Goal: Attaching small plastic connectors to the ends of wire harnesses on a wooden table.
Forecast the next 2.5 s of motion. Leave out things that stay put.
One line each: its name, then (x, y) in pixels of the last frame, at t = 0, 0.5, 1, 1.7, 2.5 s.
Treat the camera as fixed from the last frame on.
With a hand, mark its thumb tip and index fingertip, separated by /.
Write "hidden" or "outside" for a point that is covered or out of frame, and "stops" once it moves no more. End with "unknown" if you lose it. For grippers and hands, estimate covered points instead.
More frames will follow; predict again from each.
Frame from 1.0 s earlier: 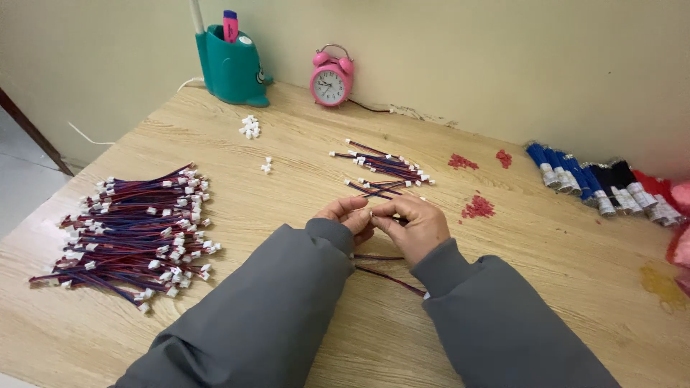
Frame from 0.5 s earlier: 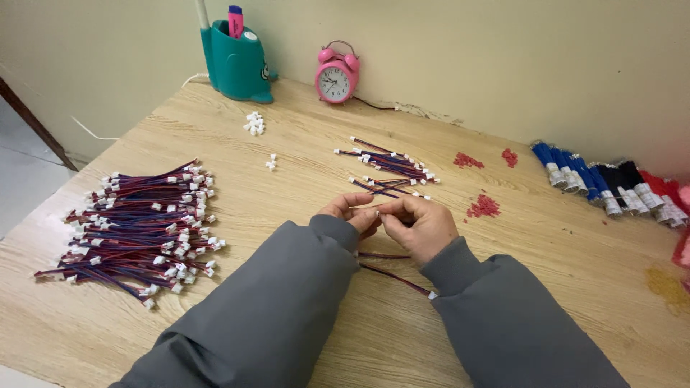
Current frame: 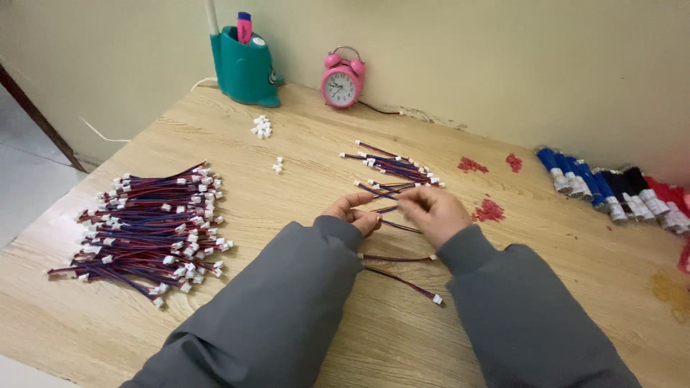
red and blue wire harness with white connectors: (403, 227) (403, 236) (398, 260) stops
red and blue wire harness with white connectors: (388, 208) (388, 199) (396, 214) (399, 220) (391, 209)
left hand: (377, 218)/(370, 198) (371, 221)/(368, 201) (371, 205)/(369, 203) (366, 210)/(368, 203) (375, 212)/(373, 203)
right hand: (401, 203)/(400, 198) (398, 205)/(403, 201) (412, 210)/(415, 210) (464, 224)/(467, 225) (406, 215)/(401, 204)

